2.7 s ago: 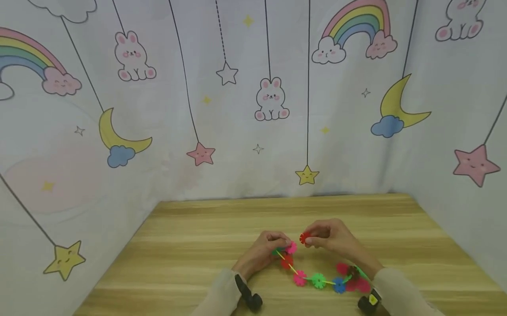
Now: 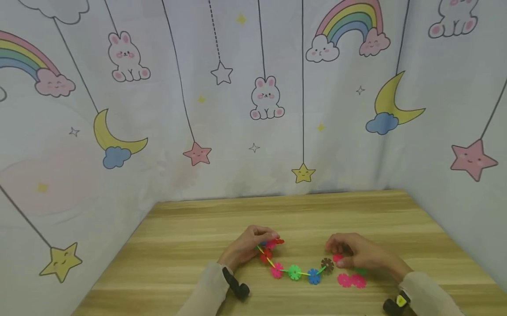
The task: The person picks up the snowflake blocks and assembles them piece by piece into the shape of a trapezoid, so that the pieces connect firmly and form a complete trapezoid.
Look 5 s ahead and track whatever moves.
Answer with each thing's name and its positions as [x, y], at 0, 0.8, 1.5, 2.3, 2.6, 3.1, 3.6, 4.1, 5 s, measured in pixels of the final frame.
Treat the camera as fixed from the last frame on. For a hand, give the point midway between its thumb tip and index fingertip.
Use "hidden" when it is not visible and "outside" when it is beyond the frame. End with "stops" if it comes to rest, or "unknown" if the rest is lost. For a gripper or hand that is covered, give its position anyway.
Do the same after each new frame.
multicolored snowflake block chain: [277, 270] [280, 271] [285, 271] [286, 272] [284, 272] [285, 272] [288, 280] stops
pink snowflake block: [338, 259] [310, 238] [294, 238] [291, 241] [291, 242] [290, 241] [286, 248] stops
right hand: [325, 256] [303, 235] [288, 235] [287, 239] [286, 239] [285, 238] [283, 237] [317, 227] [344, 257]

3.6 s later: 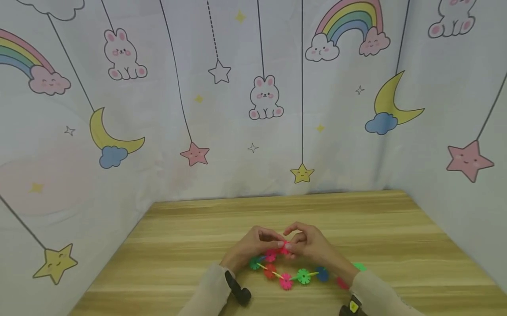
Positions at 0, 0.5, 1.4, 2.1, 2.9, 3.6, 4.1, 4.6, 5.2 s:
red snowflake block: [278, 248] [276, 250] [275, 251] [276, 250] [275, 249] [274, 250] [271, 255] stops
green snowflake block: [360, 268] [360, 268] [358, 264] [320, 241] [291, 239] [288, 242] stops
right hand: [282, 237] [316, 228] [343, 258] [312, 239] [286, 236] [284, 243] [279, 242] [296, 234] [333, 264]

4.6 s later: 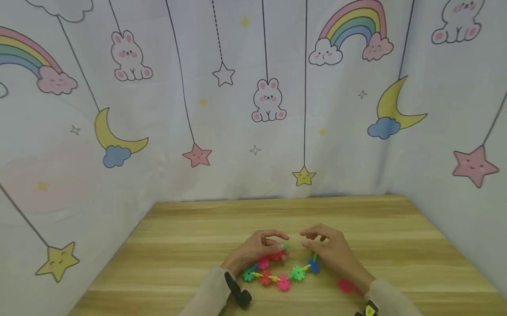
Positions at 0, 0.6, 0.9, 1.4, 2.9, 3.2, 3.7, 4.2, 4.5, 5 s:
pink snowflake block: [345, 285] [345, 285] [343, 279] [333, 252] [290, 241] stops
pink snowflake block: [358, 284] [358, 284] [358, 284] [358, 284] [358, 284] [358, 284] [358, 284] [353, 279] [347, 269] [311, 243]
right hand: [297, 237] [333, 268] [331, 273] [323, 248] [283, 237] [287, 231] [323, 240] [337, 269] [331, 259] [303, 239]

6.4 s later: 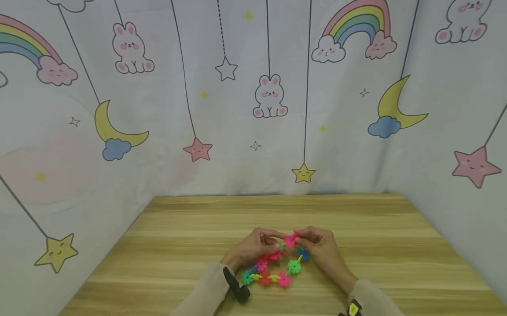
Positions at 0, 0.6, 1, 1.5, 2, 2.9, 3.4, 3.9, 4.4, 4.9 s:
green snowflake block: [283, 247] [284, 245] [283, 243] [282, 242] [280, 242] [275, 243] stops
pink snowflake block: [289, 241] [289, 240] [290, 237] [289, 235] [284, 232] [282, 237] stops
pink snowflake block: [295, 236] [296, 234] [296, 232] [295, 231] [289, 226] [286, 230] [286, 229] [284, 231] stops
brown and red snowflake block pair: hidden hidden hidden hidden [323, 274] [295, 227] [294, 225] [291, 226] [286, 227] [286, 225]
left hand: [281, 241] [281, 238] [280, 236] [280, 235] [279, 229] [280, 233] [279, 233] [279, 232] [276, 232] [278, 227]
right hand: [290, 234] [300, 226] [317, 245] [319, 302] [313, 259] [290, 216] [288, 215] [285, 215] [279, 217] [287, 215]

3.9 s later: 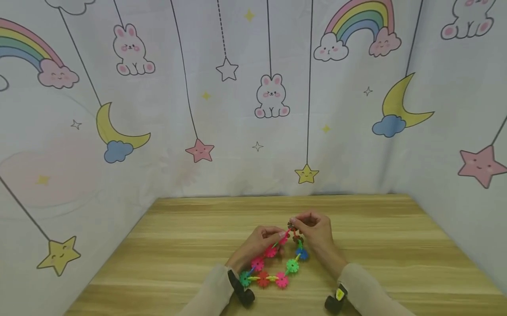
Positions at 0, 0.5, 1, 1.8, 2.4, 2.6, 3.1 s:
pink snowflake block: [288, 233] [286, 234] [285, 233] [279, 226] stops
brown and red snowflake block pair: [294, 227] [290, 229] [289, 227] [282, 220] stops
left hand: [282, 234] [279, 234] [281, 228] [273, 216] [277, 217] stops
right hand: [288, 217] [282, 219] [290, 216] [291, 235] [287, 236] [287, 234] [289, 229]

